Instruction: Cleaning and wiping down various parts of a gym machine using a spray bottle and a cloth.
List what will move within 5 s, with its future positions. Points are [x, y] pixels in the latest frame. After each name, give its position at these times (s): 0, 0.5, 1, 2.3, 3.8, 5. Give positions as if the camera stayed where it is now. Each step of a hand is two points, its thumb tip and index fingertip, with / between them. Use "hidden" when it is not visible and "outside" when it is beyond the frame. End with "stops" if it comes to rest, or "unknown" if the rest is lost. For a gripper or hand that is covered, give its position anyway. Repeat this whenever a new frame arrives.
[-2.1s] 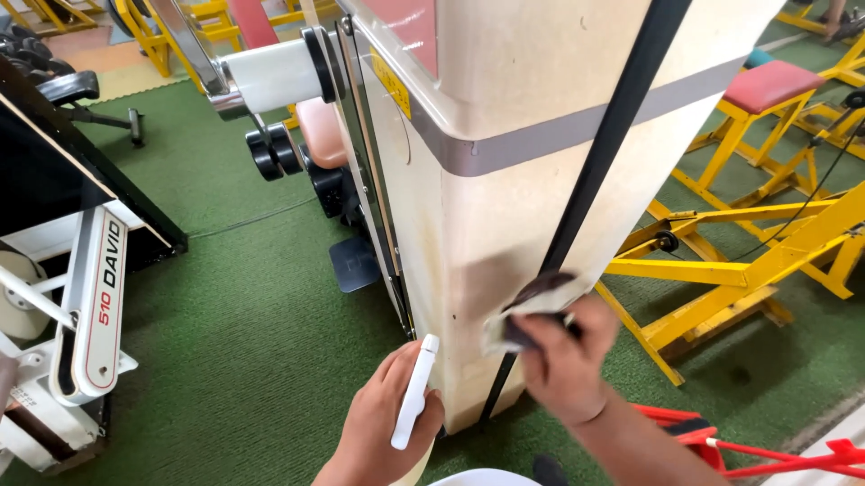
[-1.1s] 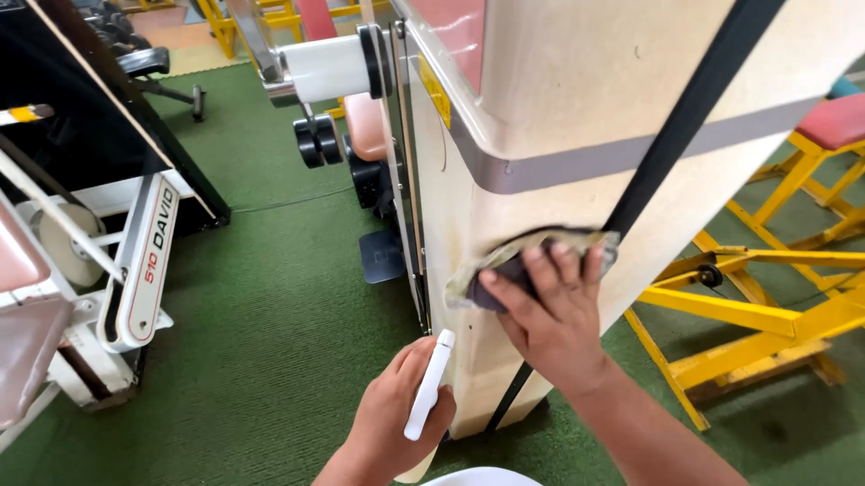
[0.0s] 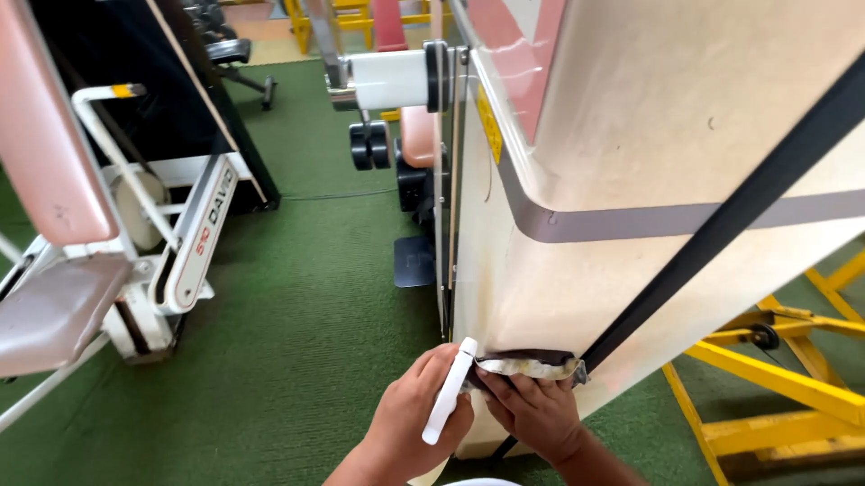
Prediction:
spray bottle with white trigger head: [443, 405] [425, 368] [399, 365] [411, 376] [344, 353] [390, 331]
dark cloth with gray edging: [527, 369] [549, 354] [529, 341] [527, 348] [459, 359] [443, 301]
left hand: [462, 399]/[464, 350] [443, 374]/[460, 325] [420, 375]/[446, 331] [437, 379]/[450, 327] [353, 362]/[379, 325] [411, 337]/[417, 303]
right hand: [488, 393]/[481, 370] [504, 369]/[514, 346] [484, 342]/[512, 331] [481, 368]/[471, 345] [464, 364]/[477, 344] [438, 361]/[433, 347]

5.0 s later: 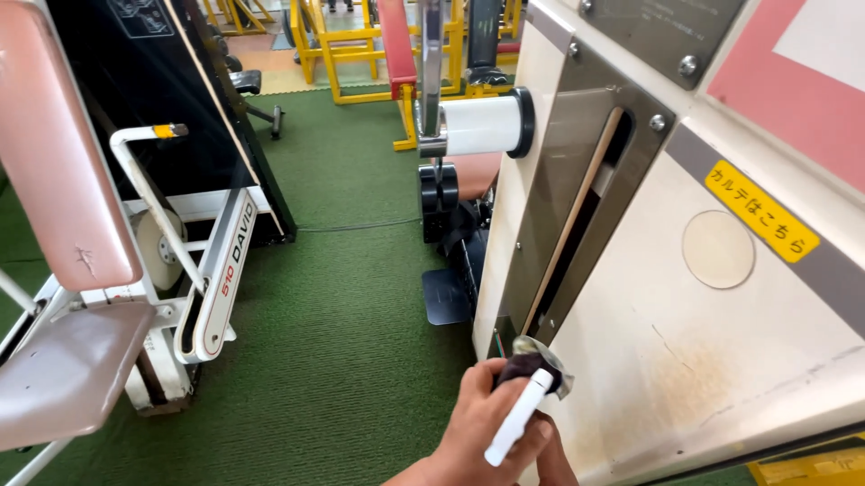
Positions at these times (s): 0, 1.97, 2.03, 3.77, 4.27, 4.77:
spray bottle with white trigger head: [514, 424] [576, 446] [587, 447] hidden hidden outside
dark cloth with gray edging: [535, 369] [500, 319] [502, 314] [799, 160] outside outside
left hand: [543, 432]/[540, 388] [496, 310]/[512, 312] [499, 303]/[515, 305] outside outside outside
right hand: [519, 428]/[507, 411] [563, 435]/[595, 419] [565, 435]/[597, 415] unknown

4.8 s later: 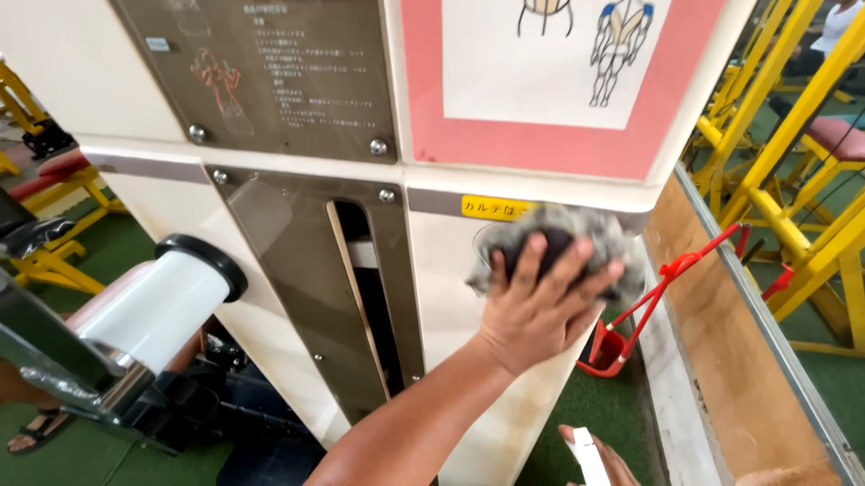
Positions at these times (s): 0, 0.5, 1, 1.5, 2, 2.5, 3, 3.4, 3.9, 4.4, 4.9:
spray bottle with white trigger head: [589, 462] outside outside outside outside outside [435, 485] [396, 454] [405, 464] [413, 482] outside
dark cloth with gray edging: [557, 254] [488, 296] [479, 337] [428, 270] [426, 373] [298, 232] [315, 320] [294, 363] [294, 225] [352, 315] [326, 290]
left hand: [600, 307]/[620, 269] [536, 332]/[544, 297] [512, 365]/[521, 339] [478, 308]/[464, 270] [438, 397]/[442, 372] [352, 260]/[310, 230] [344, 339]/[332, 312] [299, 369]/[296, 347] [336, 257]/[322, 215] [376, 332]/[380, 308] [357, 308]/[338, 275]
right hand: [574, 479]/[573, 436] [582, 482]/[567, 464] outside/[567, 449] outside/[557, 458] outside/[527, 458] outside/[456, 446] [414, 480]/[415, 430] [377, 450]/[376, 410] [385, 462]/[386, 414] [397, 477]/[398, 429] outside/[407, 448]

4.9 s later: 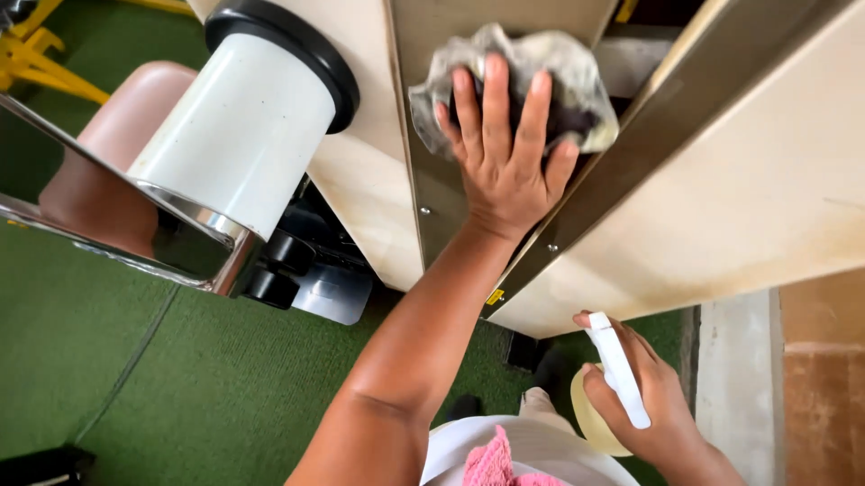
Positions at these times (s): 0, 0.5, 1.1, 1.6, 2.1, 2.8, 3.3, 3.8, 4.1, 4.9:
spray bottle with white trigger head: [615, 381] [593, 351] [581, 348] [584, 344] [610, 344] [724, 375] [739, 388] [758, 400] [760, 411] [765, 402]
dark cloth with gray edging: [514, 97] [436, 221] [449, 273] [483, 247] [507, 243] [684, 160] [603, 273] [678, 260] outside [676, 325]
left hand: [567, 133]/[539, 71] [475, 233]/[434, 206] [422, 250]/[445, 232] [455, 232]/[475, 223] [462, 217]/[497, 210] [699, 206]/[731, 148] [604, 288]/[648, 286] [661, 267]/[730, 274] [823, 243]/outside [672, 356]/[709, 349]
right hand: [594, 370]/[589, 318] [571, 351]/[555, 301] [564, 350]/[546, 304] [565, 345]/[550, 297] [588, 339]/[580, 291] [696, 358]/[708, 311] [716, 375]/[732, 327] [734, 384]/[756, 341] [737, 395]/[757, 350] [741, 386]/[768, 340]

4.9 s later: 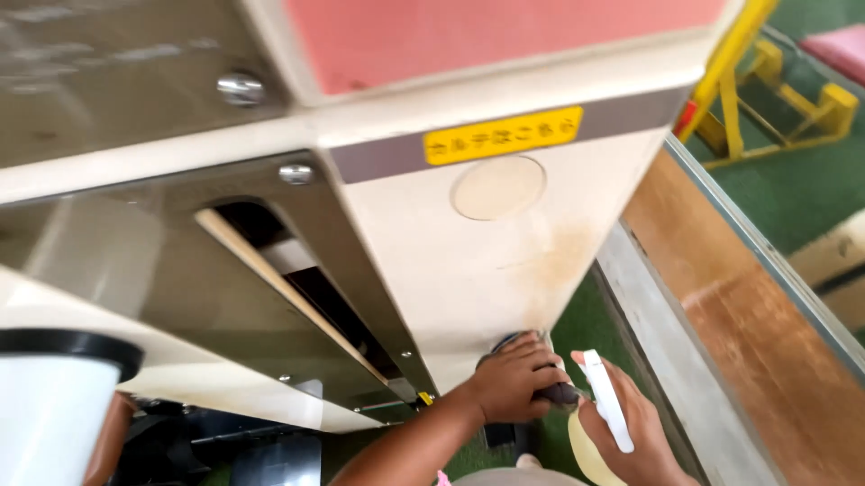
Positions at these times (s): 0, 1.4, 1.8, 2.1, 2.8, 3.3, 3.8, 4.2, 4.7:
spray bottle with white trigger head: [605, 410] [415, 384] [410, 356] [421, 375] [387, 350] [345, 199] [309, 141] stops
dark cloth with gray edging: [530, 367] [381, 298] [436, 300] [494, 304] [548, 273] outside outside hidden outside
left hand: [539, 397]/[560, 376] [413, 419]/[369, 370] [430, 389]/[391, 325] [443, 400]/[407, 322] [426, 387]/[374, 258] [382, 193]/[337, 20] [346, 146]/outside [333, 160]/[311, 16] [341, 161]/[318, 14]
right hand: [586, 403]/[584, 354] [380, 403]/[390, 340] [455, 371]/[446, 314] [525, 318]/[520, 300] [573, 288]/[589, 228] [543, 45]/outside [438, 8]/outside unknown

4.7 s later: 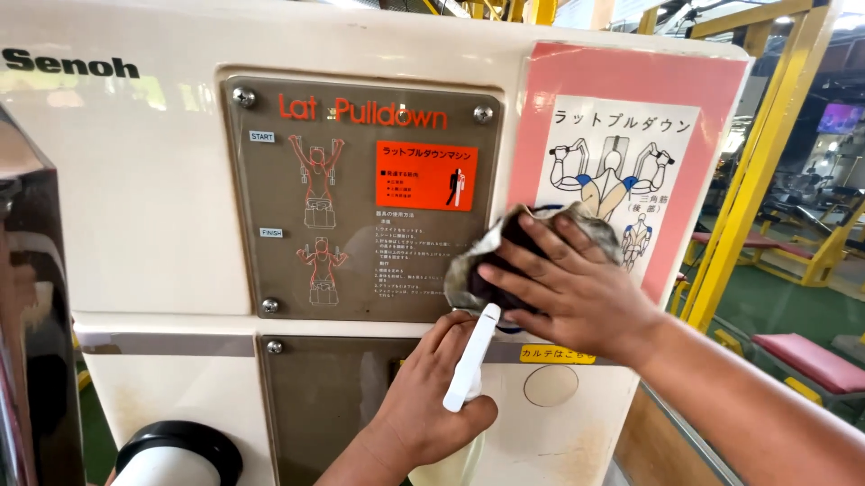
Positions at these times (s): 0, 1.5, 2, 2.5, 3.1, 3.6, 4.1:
spray bottle with white trigger head: [459, 386] outside outside outside outside outside outside
dark cloth with gray edging: [531, 263] [336, 159] [344, 380] [355, 470] [332, 478] outside [325, 400]
left hand: [481, 402]/[482, 322] outside/[264, 449] outside outside outside outside outside
right hand: [508, 304]/[489, 251] [266, 202]/[267, 119] [315, 425]/[300, 378] outside/[307, 480] outside/[294, 480] outside [282, 433]/[281, 385]

